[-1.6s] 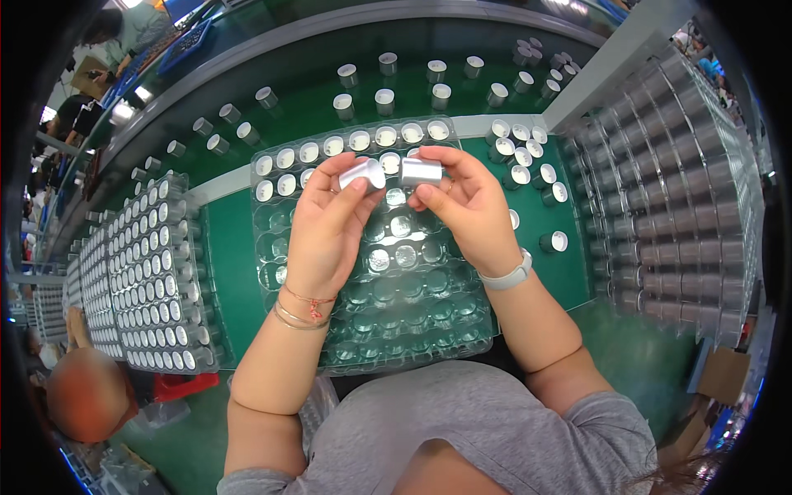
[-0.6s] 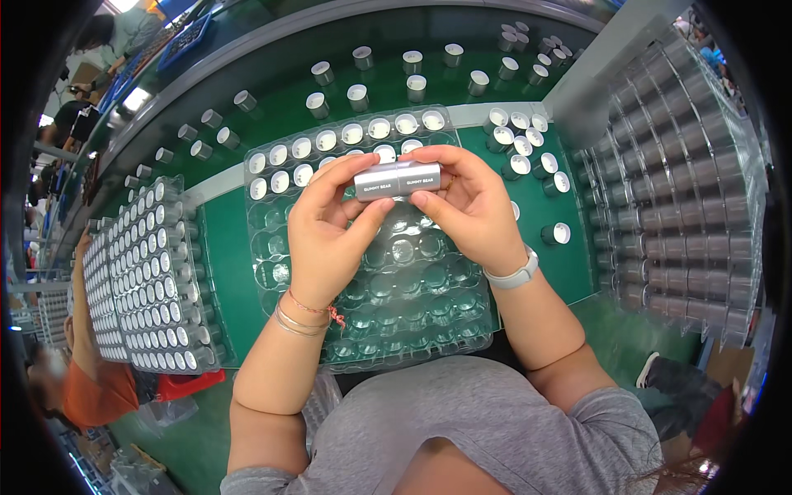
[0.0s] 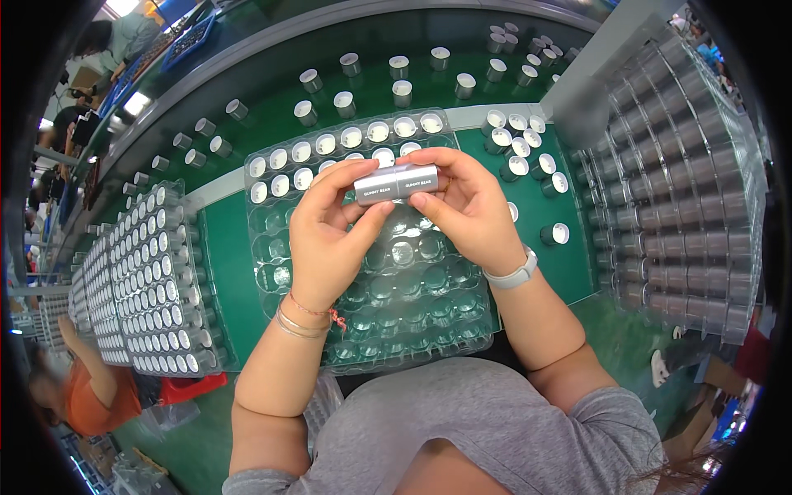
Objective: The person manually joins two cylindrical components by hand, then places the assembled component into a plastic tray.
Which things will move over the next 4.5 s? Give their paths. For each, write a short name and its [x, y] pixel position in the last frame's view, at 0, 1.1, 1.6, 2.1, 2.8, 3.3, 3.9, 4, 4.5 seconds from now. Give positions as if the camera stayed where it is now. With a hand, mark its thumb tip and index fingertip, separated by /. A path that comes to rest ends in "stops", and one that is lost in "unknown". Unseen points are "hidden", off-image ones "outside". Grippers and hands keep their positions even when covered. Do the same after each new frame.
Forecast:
left hand: [384, 208]/[376, 163] [387, 209]/[376, 162] [386, 209]/[377, 163] [386, 206]/[376, 164] [381, 202]/[357, 153] [381, 206]/[360, 155] [384, 207]/[365, 154] stops

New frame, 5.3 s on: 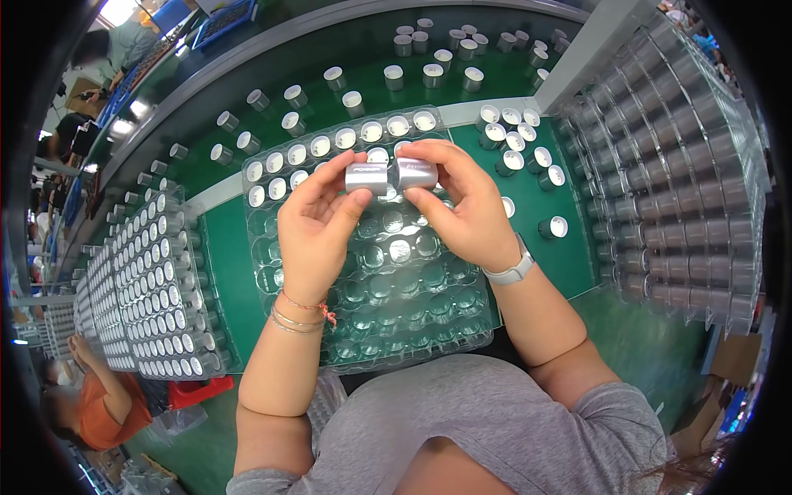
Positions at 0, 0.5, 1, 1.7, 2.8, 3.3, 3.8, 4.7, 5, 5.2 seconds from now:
silver cylinder with white cap: [366, 178] [341, 196] [359, 188] [365, 209] [371, 211] [371, 210] [378, 215] [415, 206] [396, 192] [387, 190]
silver cylinder with white cap: [417, 174] [414, 175] [430, 164] [400, 195] [405, 197] [406, 197] [406, 207] [443, 147] [431, 145] [431, 145]
left hand: [366, 194]/[354, 153] [314, 171]/[341, 166] [361, 189]/[345, 140] [393, 225]/[336, 157] [402, 232]/[346, 164] [400, 230]/[354, 168] [379, 188]/[380, 183] [423, 208]/[416, 179] [397, 189]/[390, 162] [383, 185]/[380, 159]
right hand: [414, 193]/[405, 150] [439, 153]/[401, 148] [438, 159]/[411, 141] [411, 219]/[391, 167] [412, 227]/[393, 172] [412, 227]/[395, 172] [405, 191]/[392, 180] [451, 153]/[440, 133] [461, 147]/[449, 115] [430, 189]/[419, 146]

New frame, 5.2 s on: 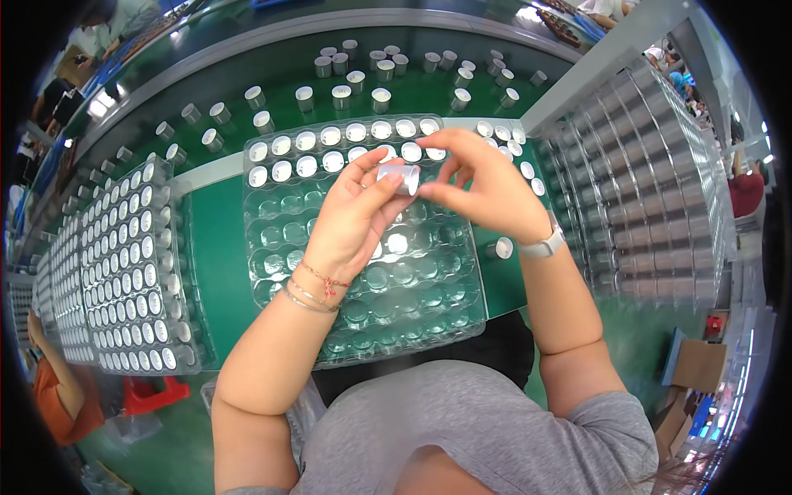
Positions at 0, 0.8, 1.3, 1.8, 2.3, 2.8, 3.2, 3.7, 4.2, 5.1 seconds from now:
silver cylinder with white cap: [400, 179] [268, 193] [256, 202] stops
silver cylinder with white cap: [355, 82] [355, 82] [355, 82] [355, 82] [371, 43] [414, 175] [350, 164] [356, 183] [356, 195] [350, 187]
silver cylinder with white cap: [381, 99] [381, 99] [381, 99] [380, 85] [378, 70] [429, 211] [408, 186] [404, 184] [396, 189] [401, 178]
left hand: [395, 175]/[388, 153] [454, 279]/[474, 271] [453, 260]/[477, 249] [450, 243]/[471, 226] [436, 219]/[447, 192] [413, 188]/[404, 146] [360, 156]/[364, 142] [393, 181]/[374, 145] [397, 195]/[391, 158] [391, 187]/[375, 138]
right hand: [435, 184]/[429, 145] [271, 210]/[257, 182] [262, 208]/[253, 186] [337, 98]/[328, 65] [347, 52]/[354, 30] [422, 174]/[407, 164] [432, 134]/[410, 140] [437, 146]/[418, 160] [433, 150]/[409, 160] [420, 180]/[420, 141]

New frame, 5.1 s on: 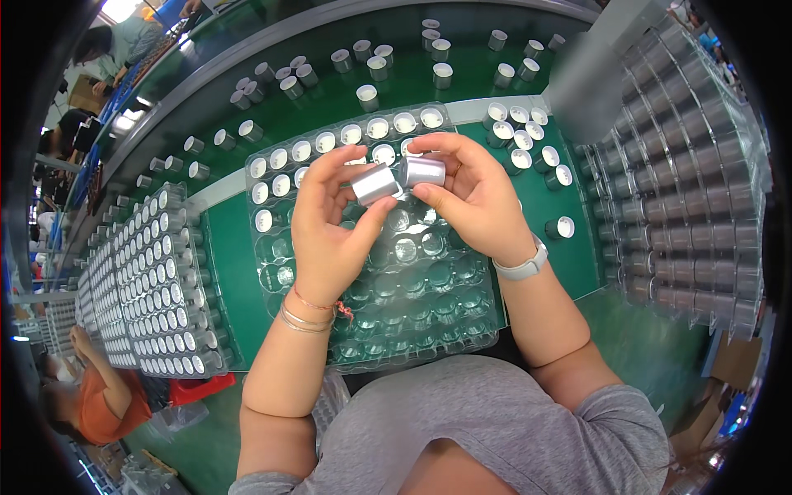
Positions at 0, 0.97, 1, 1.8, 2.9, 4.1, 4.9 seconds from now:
silver cylinder with white cap: [374, 186] [372, 190] [373, 190] [369, 186] [402, 252] [312, 161] [301, 209]
silver cylinder with white cap: [424, 172] [420, 169] [418, 169] [402, 180] [389, 166] hidden [285, 213]
silver cylinder with white cap: [340, 61] [340, 61] [340, 61] [340, 61] [340, 61] [340, 61] [274, 84]
left hand: [388, 201]/[361, 152] [392, 203]/[373, 160] [394, 203]/[375, 160] [395, 209]/[365, 149] [404, 224]/[417, 205] [316, 175]/[264, 152] [379, 223]/[357, 214]
right hand: [419, 190]/[414, 146] [424, 178]/[407, 142] [423, 180]/[407, 143] [416, 197]/[395, 153] [409, 166]/[396, 151] [329, 171]/[317, 133] [272, 92]/[262, 73]

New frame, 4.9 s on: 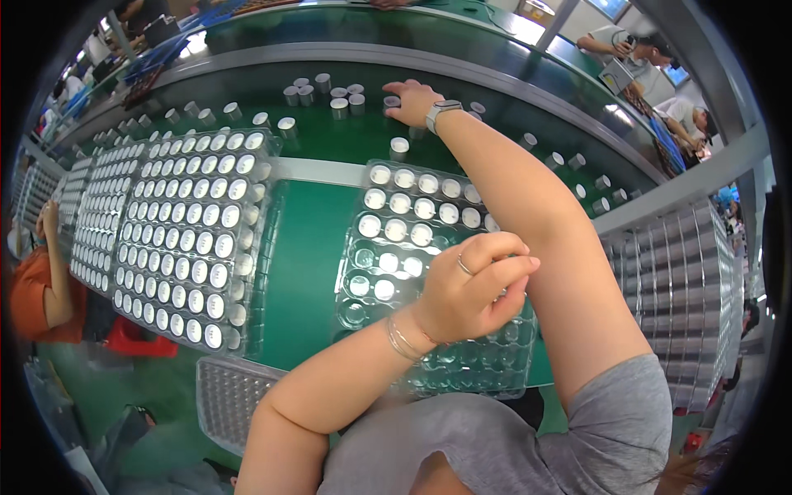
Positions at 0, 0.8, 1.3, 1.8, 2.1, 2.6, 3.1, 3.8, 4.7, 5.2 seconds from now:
silver cylinder with white cap: hidden [529, 235] [520, 245] [520, 244] [524, 245] [524, 248] [529, 250] [517, 253] stops
silver cylinder with white cap: [392, 105] [549, 213] [562, 237] [566, 247] [563, 253] [569, 255] [570, 257] [557, 260] stops
left hand: [519, 274]/[533, 261] [514, 260]/[486, 190] [502, 258]/[498, 222] [498, 261]/[494, 209] [498, 262]/[497, 212] [495, 264]/[500, 215] [498, 266]/[511, 229] [500, 242]/[495, 229] [504, 268]/[507, 232] [503, 269]/[504, 234]
right hand: [390, 112]/[387, 89] [535, 221]/[531, 193] [533, 243]/[544, 215] [532, 259]/[543, 226] [526, 267]/[538, 224] [526, 268]/[538, 229] [528, 269]/[537, 234] [537, 250]/[524, 239] [524, 270]/[518, 236] [524, 269]/[515, 237]

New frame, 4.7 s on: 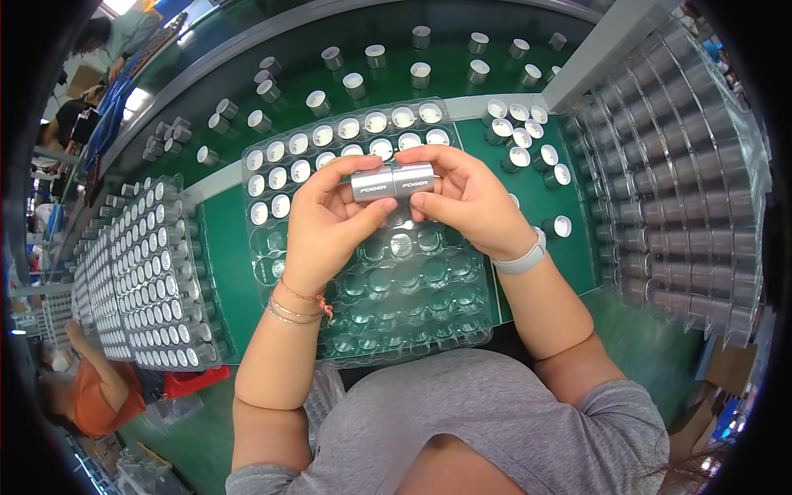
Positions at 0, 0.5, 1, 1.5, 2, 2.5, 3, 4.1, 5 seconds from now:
silver cylinder with white cap: [372, 186] [374, 186] [378, 186] [373, 185] [380, 181] [375, 182] [375, 181] [379, 191] [445, 277]
silver cylinder with white cap: [415, 179] [415, 179] [419, 178] [419, 181] [426, 175] [422, 165] [412, 171] [410, 185] [341, 187]
left hand: [390, 205]/[379, 160] [391, 205]/[381, 163] [397, 203]/[388, 163] [377, 181]/[377, 160] [392, 201]/[371, 151] [389, 197]/[380, 152] [396, 201]/[368, 138] [384, 178]/[376, 155] [445, 315]/[443, 259]
right hand: [415, 198]/[398, 158] [416, 196]/[397, 160] [419, 195]/[400, 159] [423, 178]/[408, 158] [419, 193]/[408, 143] [430, 161]/[414, 136] [417, 193]/[408, 145] [415, 187]/[409, 148] [339, 198]/[329, 173]

